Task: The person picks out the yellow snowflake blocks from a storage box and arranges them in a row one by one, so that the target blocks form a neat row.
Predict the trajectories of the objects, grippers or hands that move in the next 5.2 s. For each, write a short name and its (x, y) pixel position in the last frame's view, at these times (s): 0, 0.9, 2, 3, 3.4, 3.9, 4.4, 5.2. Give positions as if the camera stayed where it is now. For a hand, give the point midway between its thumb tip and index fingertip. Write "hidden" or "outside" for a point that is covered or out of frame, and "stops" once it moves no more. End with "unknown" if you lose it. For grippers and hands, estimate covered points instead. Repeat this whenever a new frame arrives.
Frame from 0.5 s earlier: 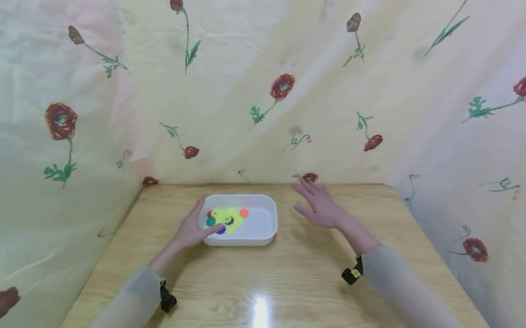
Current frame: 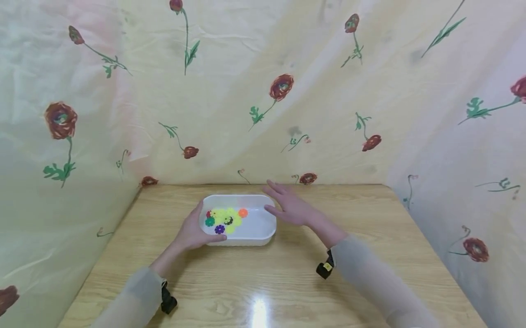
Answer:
yellow snowflake block: (230, 229) (230, 229) (231, 227) (263, 197) (281, 198) (286, 207) (286, 214) (288, 217)
right hand: (271, 198) (238, 225) (236, 232) (268, 201) (287, 200) (294, 210) (293, 217) (294, 220)

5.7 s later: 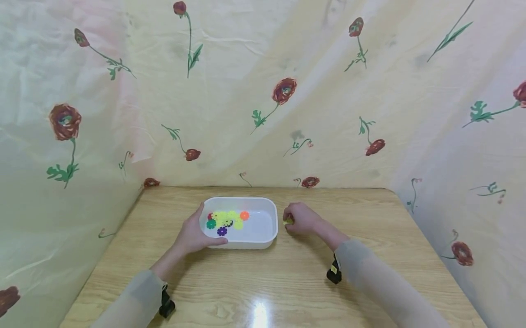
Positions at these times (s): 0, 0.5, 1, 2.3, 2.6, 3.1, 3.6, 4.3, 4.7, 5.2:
yellow snowflake block: (238, 224) (238, 224) (238, 224) (239, 228) (239, 229) (239, 229) (240, 225) (277, 200) (294, 204) (301, 214)
right hand: (294, 224) (287, 207) (259, 210) (244, 234) (245, 233) (246, 234) (246, 228) (282, 202) (300, 206) (307, 217)

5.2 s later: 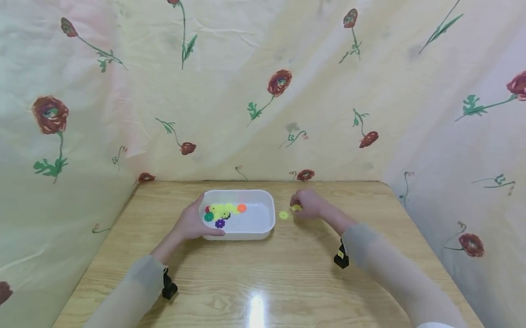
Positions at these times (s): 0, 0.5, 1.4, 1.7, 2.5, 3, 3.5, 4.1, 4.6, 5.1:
right hand: (303, 209) (303, 215) (303, 215) (302, 209) (275, 187) (248, 196) (235, 207) (229, 218) (235, 219) (237, 209)

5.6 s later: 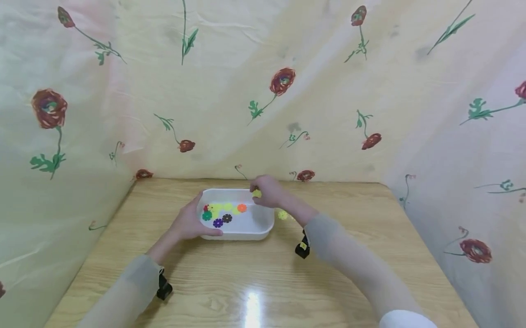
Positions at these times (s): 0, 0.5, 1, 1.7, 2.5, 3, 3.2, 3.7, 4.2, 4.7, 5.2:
yellow snowflake block: (256, 193) (282, 193) (295, 196) (304, 203) (306, 212) (305, 214) stops
right hand: (260, 196) (286, 194) (300, 198) (310, 205) (313, 214) (311, 216) (311, 217) (312, 216) (282, 192) (249, 205) (246, 212)

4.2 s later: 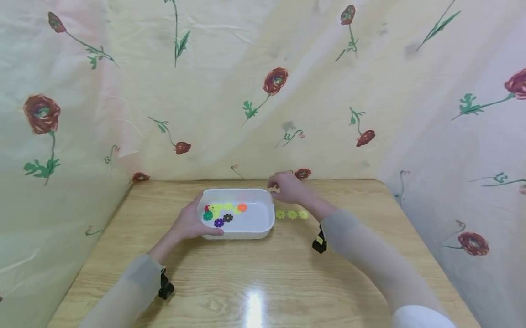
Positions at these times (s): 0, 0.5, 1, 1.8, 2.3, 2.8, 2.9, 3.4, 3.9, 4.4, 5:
yellow snowflake block: (236, 210) (236, 210) (234, 212) (230, 208) (249, 192) (280, 187) (286, 187) (302, 192) (314, 198) (314, 206) (314, 212)
right hand: (279, 191) (246, 205) (243, 212) (236, 211) (253, 194) (286, 189) (291, 188) (308, 193) (320, 199) (320, 207) (321, 214)

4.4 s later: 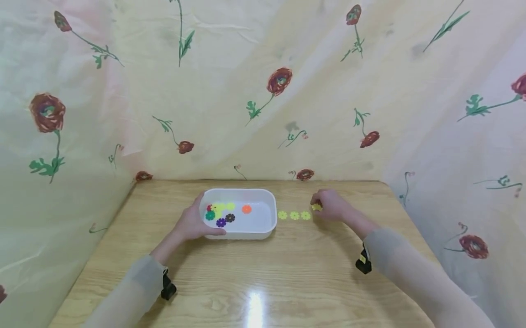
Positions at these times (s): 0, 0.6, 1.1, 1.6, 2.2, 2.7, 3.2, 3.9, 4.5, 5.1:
right hand: (322, 208) (323, 215) (323, 216) (323, 216) (323, 217) (322, 212) (310, 191) (273, 181) (247, 191) (229, 204)

